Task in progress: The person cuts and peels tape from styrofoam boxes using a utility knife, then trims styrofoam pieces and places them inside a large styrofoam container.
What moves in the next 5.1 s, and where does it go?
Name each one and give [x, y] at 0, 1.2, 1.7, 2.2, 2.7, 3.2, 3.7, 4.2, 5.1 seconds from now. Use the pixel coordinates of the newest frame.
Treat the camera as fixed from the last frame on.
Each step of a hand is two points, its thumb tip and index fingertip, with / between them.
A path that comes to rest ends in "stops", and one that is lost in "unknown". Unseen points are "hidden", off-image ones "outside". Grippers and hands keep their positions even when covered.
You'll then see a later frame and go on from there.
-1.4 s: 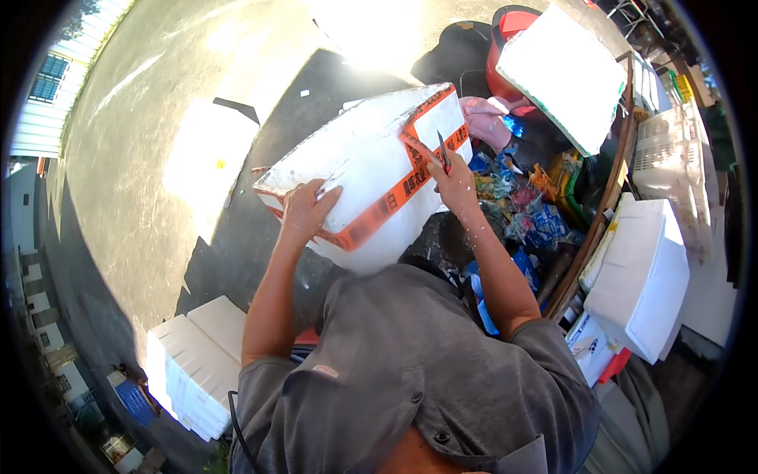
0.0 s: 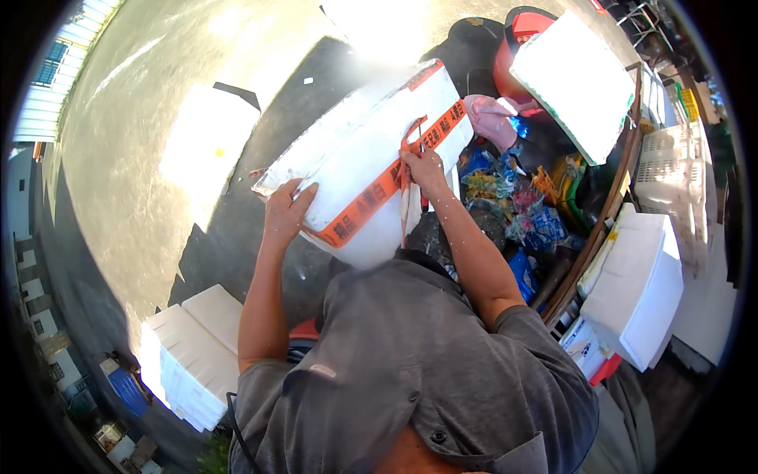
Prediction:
white styrofoam box: [361, 166] [358, 164] [378, 162] [377, 164] [354, 175] [355, 185] [313, 185] [320, 205] [326, 210]
red and black utility knife: [420, 145] [421, 150] [518, 237] [505, 182] [456, 173] [564, 195] [495, 125] [363, 153] [375, 190]
orange printed packing tape: [405, 168] [406, 171] [498, 193] [489, 158] [448, 172] [508, 190] [468, 137] [355, 157] [421, 207]
left hand: [314, 188]/[307, 185] [310, 185]/[305, 184] [301, 181]/[298, 180] [275, 193]/[276, 187] [289, 162]/[281, 150] [265, 150]/[266, 164] [273, 133]/[265, 153] [321, 153]/[306, 171] [332, 162]/[319, 179]
right hand: [406, 154]/[413, 159] [408, 158]/[405, 163] [504, 242]/[505, 248] [493, 182]/[502, 170] [457, 180]/[462, 178] [552, 195]/[550, 195] [486, 141]/[479, 130] [377, 163]/[384, 155] [383, 196]/[387, 189]

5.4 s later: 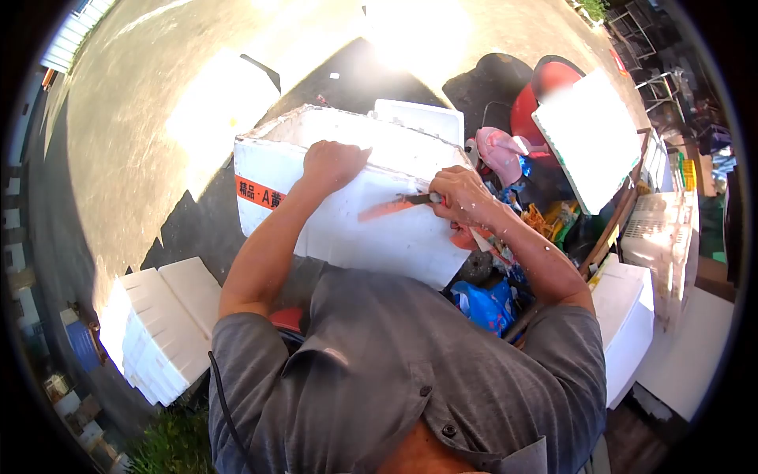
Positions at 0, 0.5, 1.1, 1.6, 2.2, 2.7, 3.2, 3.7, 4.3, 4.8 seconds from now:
white styrofoam box: [355, 196] [366, 193] [373, 182] [374, 183] [378, 179] [378, 182] [378, 175] [382, 168] [391, 144] [380, 158]
red and black utility knife: [424, 198] [544, 181] [506, 194] [472, 200] [504, 193] [526, 187] [572, 181] [468, 157] [514, 180] [477, 183]
orange printed packing tape: [456, 225] [517, 184] [485, 197] [467, 191] [473, 192] [490, 189] [536, 188] [459, 169] [495, 146] [460, 169]
left hand: [366, 150]/[348, 165] [333, 153]/[317, 169] [311, 162]/[296, 179] [317, 160]/[300, 176] [301, 169]/[287, 185] [294, 169]/[280, 186] [291, 173]/[275, 191] [296, 164]/[289, 172] [371, 176]/[353, 166] [322, 199]/[315, 189]
right hand: [439, 200]/[443, 193] [524, 177]/[527, 181] [497, 193]/[494, 197] [471, 206]/[468, 192] [496, 185]/[491, 184] [513, 187]/[512, 184] [560, 173]/[558, 173] [455, 162]/[455, 169] [531, 156]/[525, 155] [473, 186]/[480, 172]

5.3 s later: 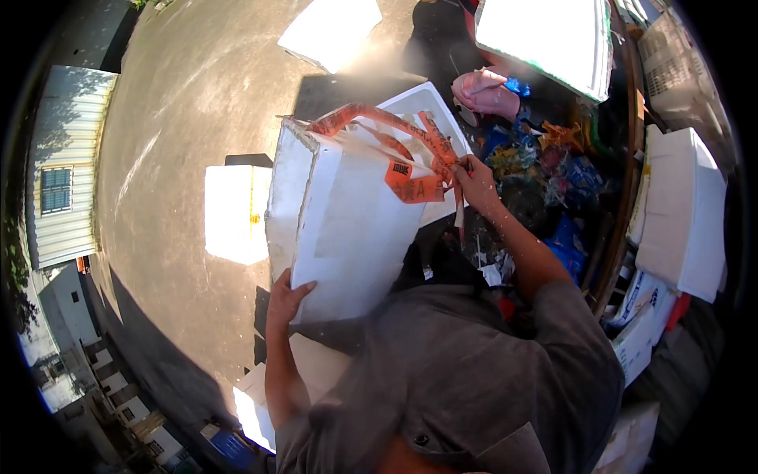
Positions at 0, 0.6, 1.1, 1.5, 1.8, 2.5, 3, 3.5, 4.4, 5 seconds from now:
white styrofoam box: [346, 219] [342, 220] [359, 211] [348, 215] [336, 223] [312, 216] [318, 205] [321, 205] [349, 207] [351, 209]
red and black utility knife: [464, 168] [422, 183] [554, 90] [562, 32] [586, 51] [611, 76] [409, 162] [417, 136] [419, 151] [426, 196]
orange printed packing tape: [420, 164] [407, 166] [476, 93] [506, 76] [501, 109] [497, 94] [381, 144] [389, 142] [395, 146] [378, 163]
left hand: [312, 284]/[307, 274] [314, 287]/[308, 278] [309, 302]/[306, 291] [297, 275]/[295, 261] [320, 179]/[317, 189] [300, 270]/[297, 259] [311, 271]/[306, 255] [317, 282]/[310, 265] [320, 281]/[317, 266] [314, 285]/[317, 272]
right hand: [455, 168]/[458, 164] [420, 188]/[424, 182] [539, 73]/[534, 72] [531, 32]/[518, 33] [486, 3]/[465, 3] [616, 59]/[608, 54] [381, 187]/[392, 165] [404, 153]/[403, 153] [407, 162]/[404, 157] [386, 181]/[386, 183]

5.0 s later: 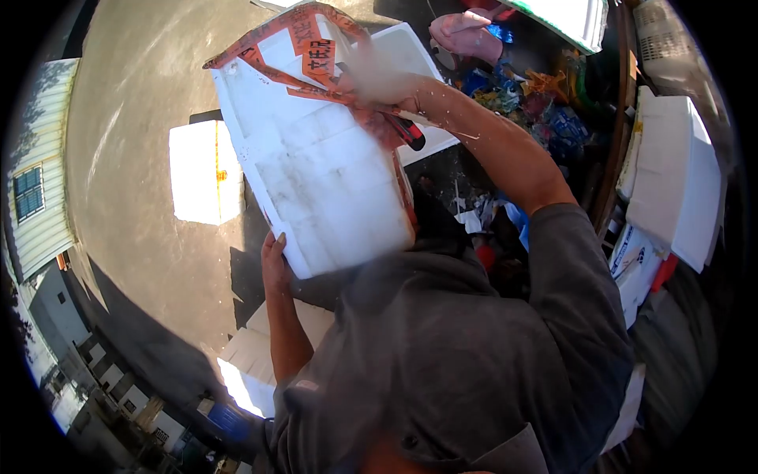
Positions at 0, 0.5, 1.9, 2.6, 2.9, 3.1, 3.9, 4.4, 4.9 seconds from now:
white styrofoam box: [320, 148] [321, 147] [345, 104] [323, 129] [321, 135] [326, 132] [329, 142] [351, 140] [358, 127]
red and black utility knife: [405, 128] [400, 140] hidden [370, 106] [391, 102] [386, 86] [454, 11] hidden hidden
orange printed packing tape: [349, 92] [369, 124] outside [381, 69] [389, 83] [368, 119] [419, 41] outside hidden
left hand: [283, 236]/[285, 221] [284, 234]/[285, 218] [309, 246]/[302, 234] [320, 241]/[311, 234] [323, 244]/[313, 236] [326, 253]/[313, 241] [340, 231]/[330, 215] [343, 261]/[343, 242] [364, 140]/[343, 124]
right hand: [359, 112]/[359, 114] [387, 160]/[386, 162] unknown

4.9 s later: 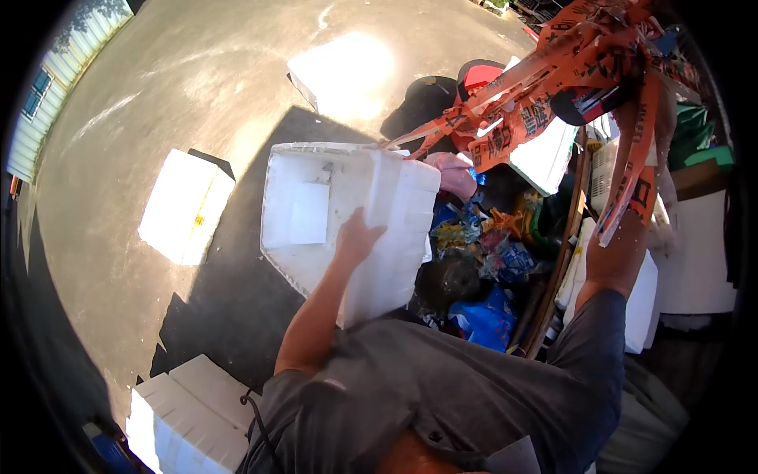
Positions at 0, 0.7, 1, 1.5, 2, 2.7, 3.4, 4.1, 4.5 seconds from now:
white styrofoam box: [349, 225] [343, 192] [362, 194] [399, 211] stops
red and black utility knife: [598, 101] [674, 184] [610, 245] [507, 289] [491, 302] [486, 398] [455, 423] [399, 411] [376, 408]
orange printed packing tape: [568, 77] [622, 166] [581, 216] [465, 272] [404, 282] [487, 201] [504, 217] [481, 227] [481, 227]
left hand: [384, 227]/[367, 212] [355, 262]/[354, 245] [372, 273]/[377, 258] [487, 275]/[498, 243] [488, 292]/[488, 295] [590, 242]/[586, 237] [589, 250]/[580, 238] [578, 215]/[568, 226] [581, 222]/[575, 226]
right hand: [652, 56]/[630, 29] [689, 177]/[688, 172] [606, 234]/[612, 222] [496, 293]/[492, 288] [483, 301]/[475, 298] [484, 394]/[474, 391] [469, 417]/[460, 415] [422, 403]/[413, 403] [395, 401]/[387, 400]

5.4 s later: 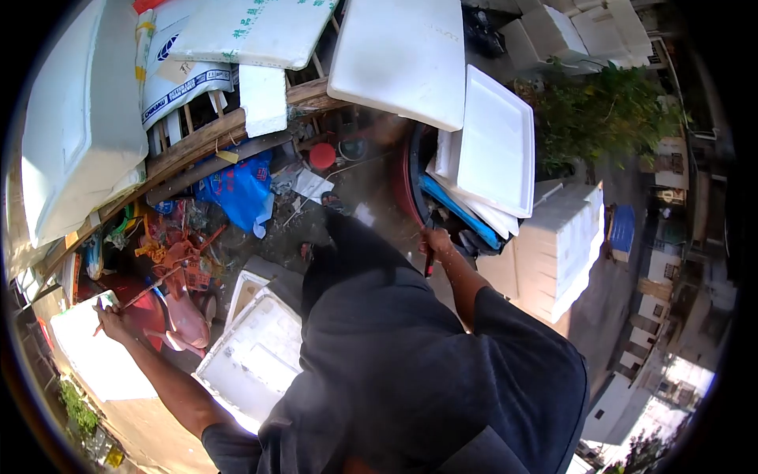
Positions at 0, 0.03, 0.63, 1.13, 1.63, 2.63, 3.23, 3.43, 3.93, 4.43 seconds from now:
red and black utility knife: [429, 251] [433, 247] [460, 203] [484, 209] [462, 205] [455, 206] [456, 230] [469, 242] [452, 218] [416, 170]
large white rimmed styrofoam lid: [494, 140] [494, 140] [503, 127] [515, 98] [427, 68] [372, 52] [372, 52] [372, 52] [372, 52] [393, 39]
styrofoam lid with green print: [255, 26] [255, 26] [255, 26] [255, 26] [255, 26] [255, 26] [243, 15] [236, 16] outside [251, 129]
left hand: [99, 303]/[100, 296] [102, 306]/[100, 300] [104, 278]/[106, 272] [107, 271]/[112, 269] [98, 275]/[102, 276] [206, 259]/[204, 260] [234, 56]/[229, 74] [242, 45]/[238, 57] [152, 13]/[118, 32] [321, 211]/[314, 176]
right hand: [422, 230]/[421, 236] [429, 224]/[428, 230] [472, 182]/[466, 191] [498, 188]/[493, 191] [467, 180]/[459, 175] [467, 190]/[462, 193] [455, 208]/[455, 215] [464, 222]/[464, 228] [441, 205]/[443, 211] [406, 138]/[393, 150]

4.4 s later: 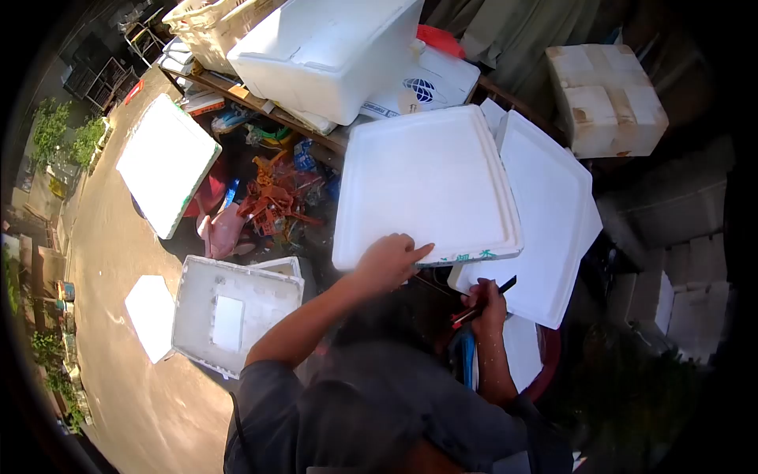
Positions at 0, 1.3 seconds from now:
red and black utility knife: [480, 307] [456, 292]
large white rimmed styrofoam lid: [539, 219] [551, 210]
left hand: [412, 268]/[430, 246] [435, 200]/[430, 181]
right hand: [493, 282]/[479, 283] [474, 266]/[467, 266]

